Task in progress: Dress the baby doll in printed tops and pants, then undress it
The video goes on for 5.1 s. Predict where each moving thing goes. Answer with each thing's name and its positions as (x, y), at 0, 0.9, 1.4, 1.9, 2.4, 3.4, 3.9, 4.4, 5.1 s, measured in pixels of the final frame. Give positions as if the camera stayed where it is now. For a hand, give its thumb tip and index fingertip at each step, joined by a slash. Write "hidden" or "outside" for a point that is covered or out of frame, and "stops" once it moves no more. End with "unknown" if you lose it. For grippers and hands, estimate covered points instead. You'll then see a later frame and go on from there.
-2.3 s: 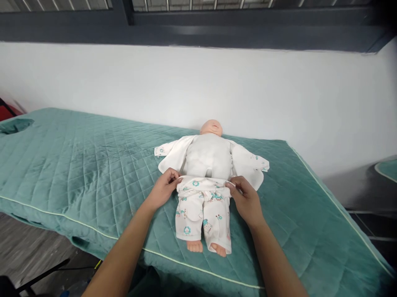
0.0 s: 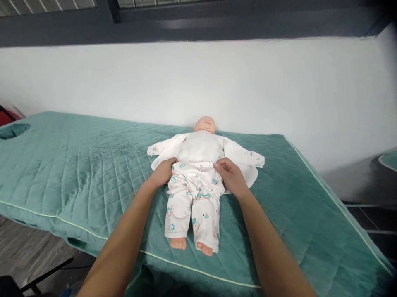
white printed baby pants: (195, 202) (195, 202) (197, 202) (198, 204) (200, 200) (201, 203) stops
left hand: (179, 170)/(178, 168) (181, 166)/(183, 165) (180, 170)/(186, 166) (179, 170)/(190, 167) (187, 164)/(194, 157) unknown
right hand: (214, 163)/(217, 169) (219, 172)/(222, 171) (222, 163)/(223, 165) (218, 169)/(222, 163) (217, 163)/(222, 161) (219, 168)/(222, 172) (218, 168)/(220, 167) (223, 166)/(225, 159) (216, 162)/(220, 157)

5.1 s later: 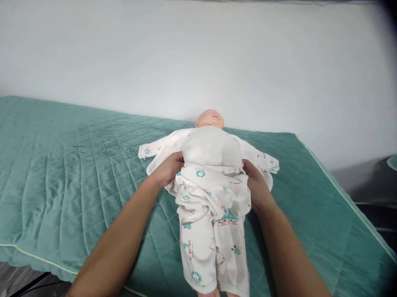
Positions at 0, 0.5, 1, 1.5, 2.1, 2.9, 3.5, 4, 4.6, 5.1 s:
white printed baby pants: (213, 224) (211, 222) (212, 222) (211, 224) (212, 225) (210, 215) (206, 214) (208, 214) stops
left hand: (195, 168)/(201, 162) (185, 168)/(186, 166) (183, 162)/(187, 157) (202, 171)/(202, 168) (203, 174)/(198, 174) (197, 146)/(191, 150) (185, 147)/(180, 153) (184, 158)/(185, 159) (183, 159)/(184, 160) (181, 175)/(186, 163)
right hand: (228, 171)/(232, 164) (234, 171)/(238, 163) (238, 169)/(237, 165) (239, 169)/(238, 165) (236, 166)/(235, 163) (231, 157)/(231, 159) (234, 157)/(235, 160) (230, 175)/(235, 167) (237, 166)/(239, 165) (234, 166)/(234, 164)

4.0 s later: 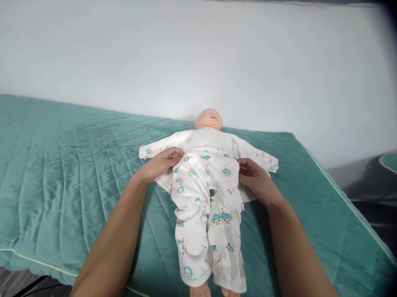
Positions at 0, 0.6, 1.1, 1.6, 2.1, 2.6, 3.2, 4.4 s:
left hand: (184, 158)/(185, 159) (183, 159)/(184, 160) (181, 175)/(186, 163) (180, 159)/(181, 154) (190, 162)/(195, 155) (188, 163)/(190, 152) (191, 155)/(197, 153) (198, 154)/(199, 150)
right hand: (230, 174)/(235, 167) (237, 166)/(239, 164) (234, 165)/(234, 163) (233, 165)/(234, 160) (228, 165)/(225, 161) (230, 161)/(231, 158) (229, 163)/(229, 163) (231, 157)/(228, 156)

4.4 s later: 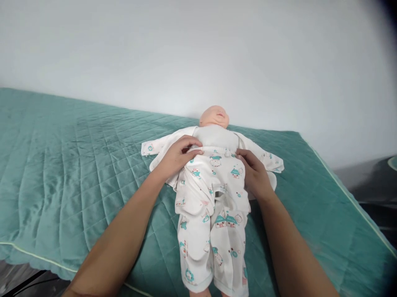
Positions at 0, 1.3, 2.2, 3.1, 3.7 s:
white printed baby pants: (213, 215) (210, 209) (211, 208) (211, 202) (211, 199)
left hand: (202, 151)/(202, 147) (205, 136)/(201, 138) (205, 136)/(201, 138) (199, 129)/(193, 132) (194, 131)/(199, 126)
right hand: (236, 155)/(232, 154) (232, 157)/(236, 147) (229, 156)/(234, 162) (225, 132)/(232, 143) (226, 132)/(230, 137)

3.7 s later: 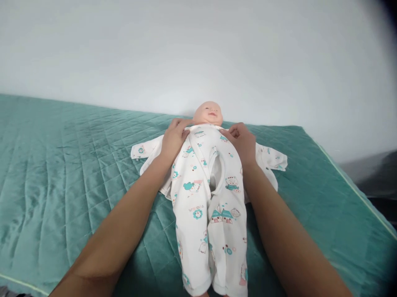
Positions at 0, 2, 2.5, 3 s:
white printed baby pants: (209, 205) (202, 202) (215, 202) (218, 205)
right hand: (222, 131)/(227, 136) (231, 165)/(224, 155) (228, 163)/(223, 151) (226, 161)/(224, 148)

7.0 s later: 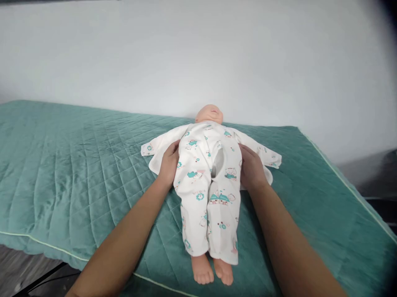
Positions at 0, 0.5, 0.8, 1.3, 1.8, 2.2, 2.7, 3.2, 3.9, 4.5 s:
white printed baby pants: (209, 185) (205, 186) (204, 187) (201, 197) (204, 198) (205, 206) (206, 202) (210, 195) (210, 204) (210, 202)
left hand: (184, 147)/(189, 141) (174, 216)/(176, 214) (186, 261)/(193, 256) (187, 269)/(190, 260) (193, 287)/(196, 293) (172, 281)/(176, 282) outside/(225, 296) (213, 265)/(220, 256) (208, 295)/(219, 284) (178, 277)/(187, 283)
right hand: (235, 145)/(227, 143) (210, 256)/(208, 230) (218, 257)/(206, 243) (204, 280)/(192, 280) (204, 256)/(210, 260) (222, 295)/outside (243, 282)/(240, 264) (233, 276)/(229, 272) outside (248, 295)/(240, 279)

